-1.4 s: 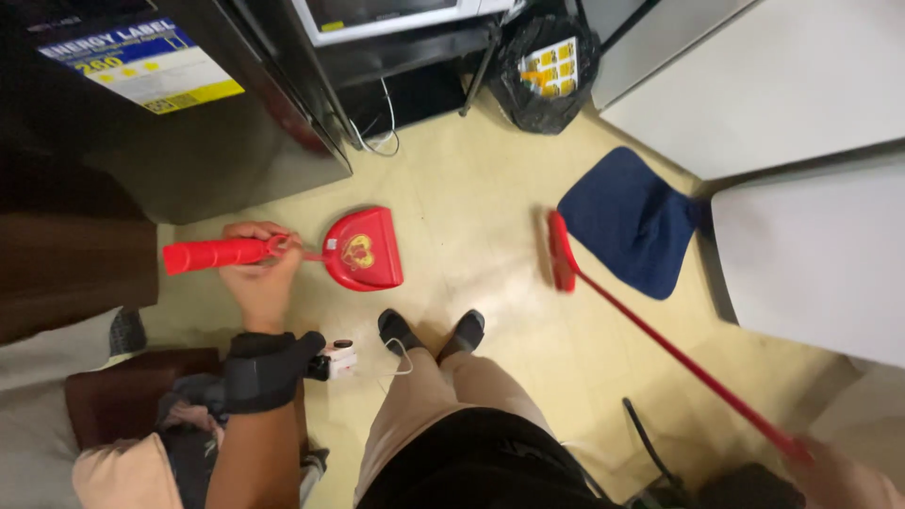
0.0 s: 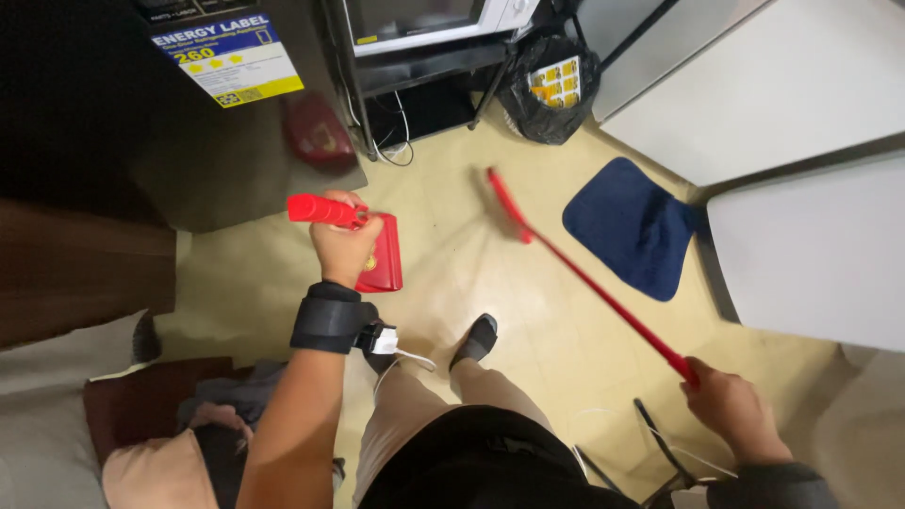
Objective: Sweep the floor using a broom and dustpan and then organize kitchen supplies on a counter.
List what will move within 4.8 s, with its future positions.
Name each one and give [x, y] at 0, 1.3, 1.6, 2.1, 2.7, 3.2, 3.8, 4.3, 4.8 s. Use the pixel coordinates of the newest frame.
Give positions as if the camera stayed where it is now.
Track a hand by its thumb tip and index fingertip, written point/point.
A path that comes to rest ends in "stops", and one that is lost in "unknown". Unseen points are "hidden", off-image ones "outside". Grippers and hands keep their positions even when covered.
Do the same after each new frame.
red long-handled dustpan: [379, 252] [356, 246] [349, 255] [345, 263] [336, 267] [282, 277] [285, 291] [277, 296] [271, 308]
red broom: [590, 283] [535, 273] [523, 216] [468, 294] [562, 279] [433, 318] [578, 283] [441, 316] [466, 281]
left hand: [374, 215]/[351, 204] [352, 217]/[324, 216] [339, 219]/[314, 215] [337, 215]/[311, 215] [326, 224]/[303, 219] [345, 228]/[324, 221] [235, 260]/[200, 254] [251, 270]/[221, 267] [242, 284]/[210, 278]
right hand: [681, 381]/[683, 366] [628, 344]/[632, 322] [582, 289]/[588, 280] [567, 356]/[565, 332] [625, 354]/[628, 341] [529, 358]/[525, 343] [666, 364]/[676, 354] [533, 363]/[535, 351] [587, 331]/[587, 308]

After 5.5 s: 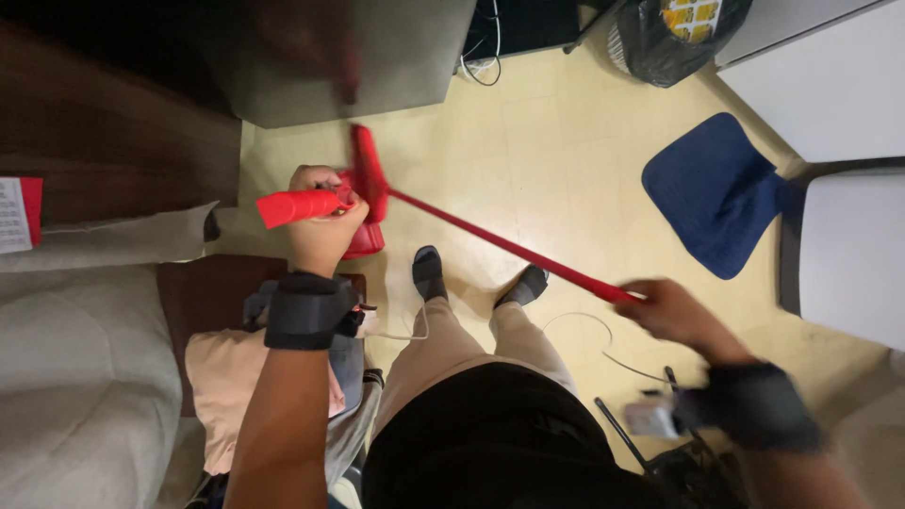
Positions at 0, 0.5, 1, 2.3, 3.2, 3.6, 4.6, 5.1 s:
red long-handled dustpan: [361, 230] [436, 195] [541, 170] [412, 353] outside outside outside outside
red broom: [495, 240] [733, 328] [685, 324] [625, 263] [383, 344] [450, 392] [403, 355] [469, 453]
left hand: [355, 195]/[334, 184] [440, 191]/[430, 174] [535, 185]/[532, 166] [363, 403]/[330, 416] outside outside outside outside
right hand: [615, 307]/[612, 299] [860, 457]/[867, 456] [745, 432]/[759, 436] [768, 345]/[780, 332] [490, 331]/[493, 321] [576, 397]/[555, 380] [511, 335]/[523, 320] [586, 451]/[590, 435]

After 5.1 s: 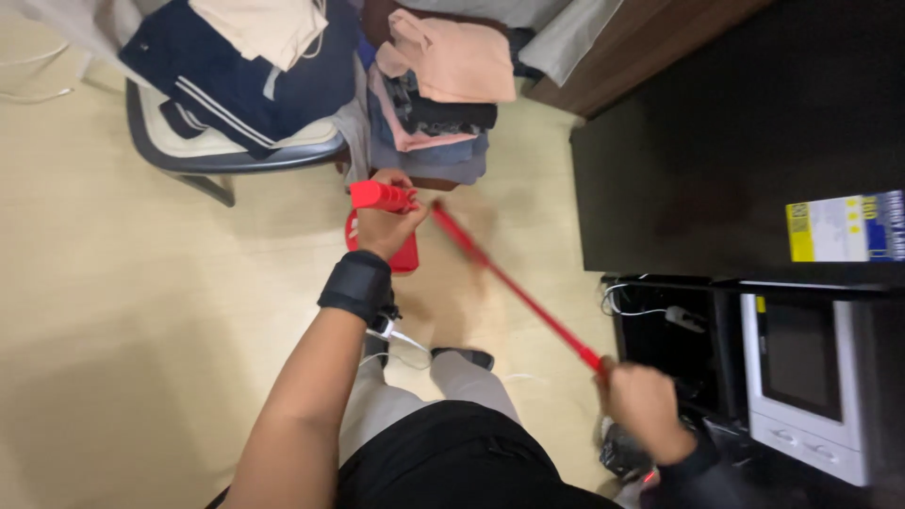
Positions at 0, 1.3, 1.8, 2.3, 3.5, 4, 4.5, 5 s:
red long-handled dustpan: [402, 249] [366, 226] [364, 230] [362, 229] outside outside outside outside
red broom: [518, 291] [561, 320] [593, 327] hidden [202, 271] [21, 125] [50, 59] [70, 51]
left hand: [422, 202]/[408, 183] [432, 206]/[419, 188] [431, 208]/[417, 190] [426, 209]/[414, 193] outside outside outside outside
right hand: [595, 377]/[609, 375] [668, 411]/[678, 399] [639, 427]/[653, 416] unknown

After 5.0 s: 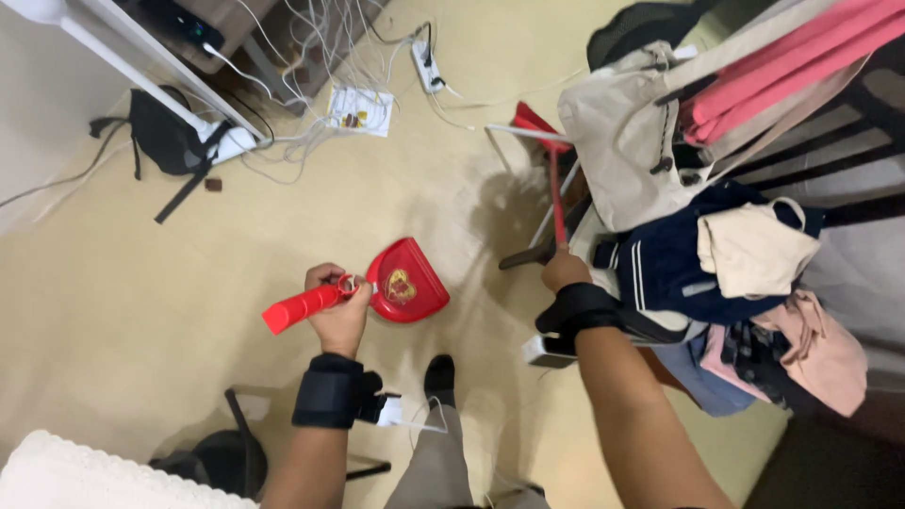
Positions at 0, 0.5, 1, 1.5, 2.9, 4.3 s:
red long-handled dustpan: [399, 283] [402, 302] [390, 332] [374, 327] [372, 331] [572, 445]
red broom: [556, 187] [514, 289] [523, 282] [503, 390] [507, 377] outside
left hand: [364, 277]/[341, 269] [370, 281]/[348, 274] [372, 293]/[347, 287] [352, 306]/[328, 301] [339, 316]/[317, 315] [583, 388]/[582, 374]
right hand: [557, 260]/[566, 248] [575, 401]/[570, 365] [579, 384]/[573, 355] [610, 492]/[600, 446] [624, 505]/[611, 454] outside

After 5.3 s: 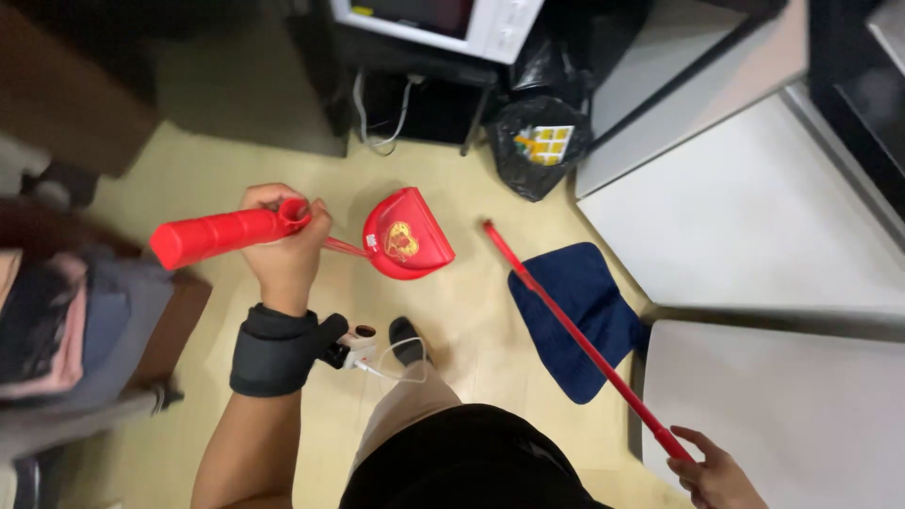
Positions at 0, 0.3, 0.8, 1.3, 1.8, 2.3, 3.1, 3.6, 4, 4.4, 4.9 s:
red long-handled dustpan: [400, 236] [481, 192] [654, 103] [661, 34] [656, 40] [694, 8] [673, 43] [684, 31] [669, 42] [753, 14] [516, 158]
red broom: [587, 346] [586, 350] [596, 326] [623, 315] [629, 299] [638, 306] [640, 306] [638, 313] [639, 319] [639, 319] [604, 328]
left hand: [322, 205]/[291, 199] [442, 123]/[410, 107] [735, 5]/outside [742, 175]/[757, 154] [724, 253]/[732, 254] [755, 257]/[762, 257] [748, 243]/[752, 238] [792, 240]/[803, 232] [766, 254]/[767, 252] [819, 119]/[850, 97] [394, 155]/[358, 166]
right hand: [669, 461]/[671, 434] [669, 453]/[668, 429] [703, 403]/[686, 378] [724, 385]/[707, 362] [746, 379]/[729, 353] [754, 378]/[732, 354] [760, 384]/[737, 357] [755, 393]/[734, 362] [750, 391]/[728, 361] [746, 391]/[731, 367] [725, 411]/[709, 387]

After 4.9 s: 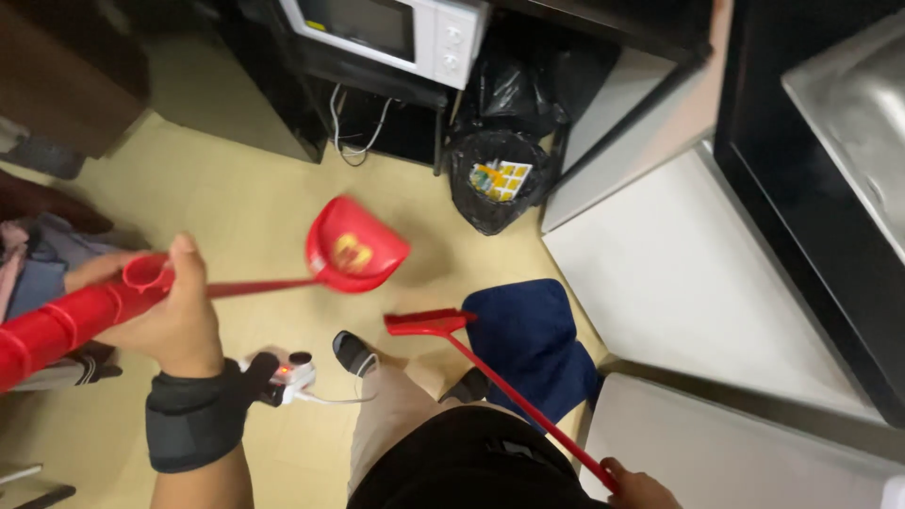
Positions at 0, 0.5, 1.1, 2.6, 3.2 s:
red long-handled dustpan: [351, 250] [239, 325] [264, 292] [268, 283] [285, 283]
red broom: [512, 393] [486, 324] [445, 254] [517, 278] [487, 241]
left hand: [188, 249]/[131, 263] [135, 296]/[94, 317] [237, 301]/[212, 306] [237, 269]/[212, 274] [228, 281]/[201, 283]
right hand: [614, 499]/[604, 470] [577, 410]/[564, 382] [505, 335]/[503, 313] [569, 345]/[563, 337] [517, 301]/[516, 290]

